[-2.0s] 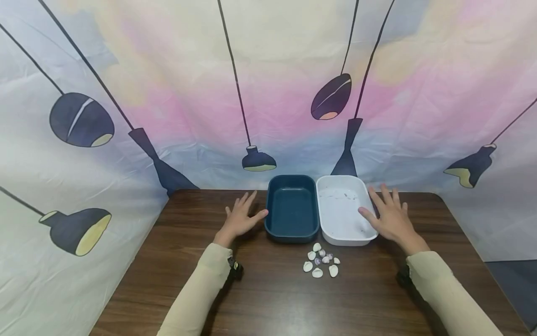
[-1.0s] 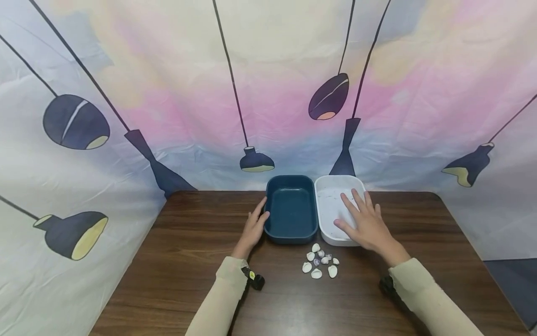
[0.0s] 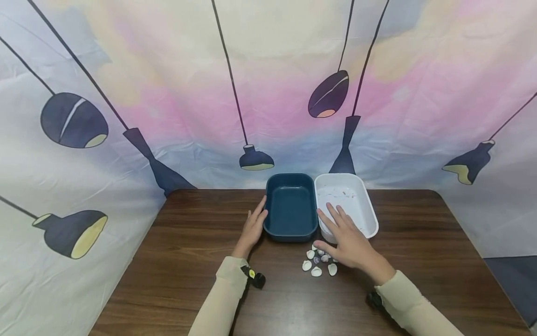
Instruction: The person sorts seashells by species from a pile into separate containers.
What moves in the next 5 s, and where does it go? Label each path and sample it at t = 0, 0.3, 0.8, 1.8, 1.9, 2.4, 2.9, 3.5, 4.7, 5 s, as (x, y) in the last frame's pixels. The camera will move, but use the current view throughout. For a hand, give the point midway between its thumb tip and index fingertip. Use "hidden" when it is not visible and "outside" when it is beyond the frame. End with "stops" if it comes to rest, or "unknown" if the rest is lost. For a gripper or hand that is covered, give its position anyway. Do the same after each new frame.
right hand: (310, 227) (305, 237) (295, 256) (293, 269) (294, 269) (296, 271) (295, 269) (292, 259) (281, 227) (279, 225)

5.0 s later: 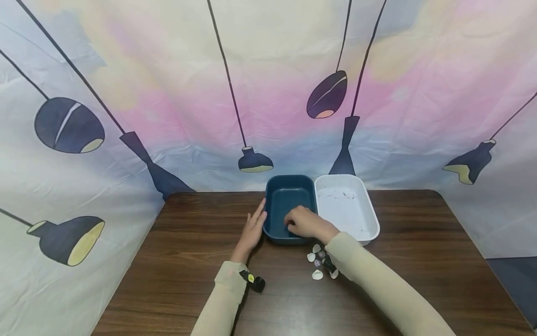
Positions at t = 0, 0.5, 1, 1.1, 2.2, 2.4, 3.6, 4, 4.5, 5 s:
right hand: (279, 227) (277, 225) (271, 217) (271, 217) (276, 219) (279, 221) (302, 249) (304, 263) (302, 264) (297, 265)

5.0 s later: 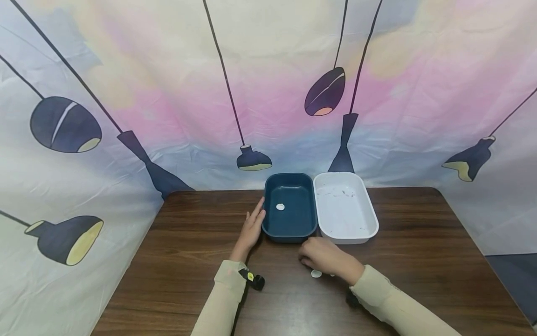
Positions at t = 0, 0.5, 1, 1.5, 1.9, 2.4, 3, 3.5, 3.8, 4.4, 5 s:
right hand: (296, 263) (295, 265) (287, 261) (282, 253) (280, 237) (281, 229) (283, 228) (281, 227) (279, 216) stops

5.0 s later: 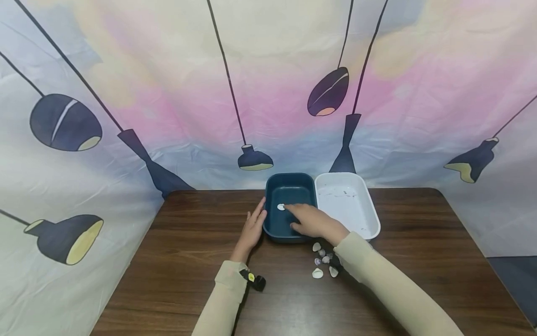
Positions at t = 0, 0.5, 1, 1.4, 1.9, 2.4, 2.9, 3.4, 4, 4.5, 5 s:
right hand: (280, 215) (284, 222) (288, 229) (296, 241) (313, 255) (320, 272) (322, 280) (323, 282) (322, 279) (314, 264) (303, 243)

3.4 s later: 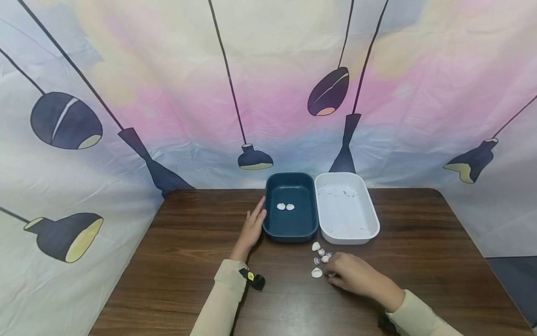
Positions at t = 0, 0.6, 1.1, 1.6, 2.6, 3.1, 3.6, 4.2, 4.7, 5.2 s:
right hand: (323, 281) (321, 278) (313, 263) (303, 242) (289, 227) (288, 217) (290, 209) (292, 211) (298, 219) (302, 235)

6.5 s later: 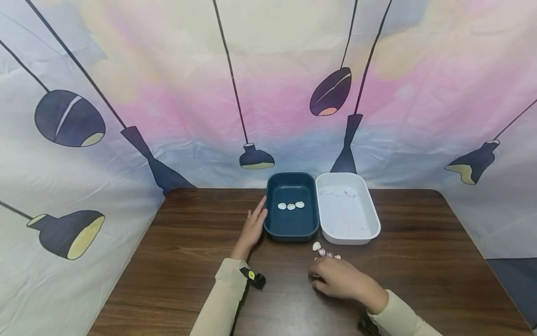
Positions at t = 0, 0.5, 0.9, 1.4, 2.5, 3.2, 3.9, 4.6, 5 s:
right hand: (308, 282) (307, 282) (308, 285) (307, 280) (303, 240) (290, 228) (280, 229) (278, 227) (276, 223)

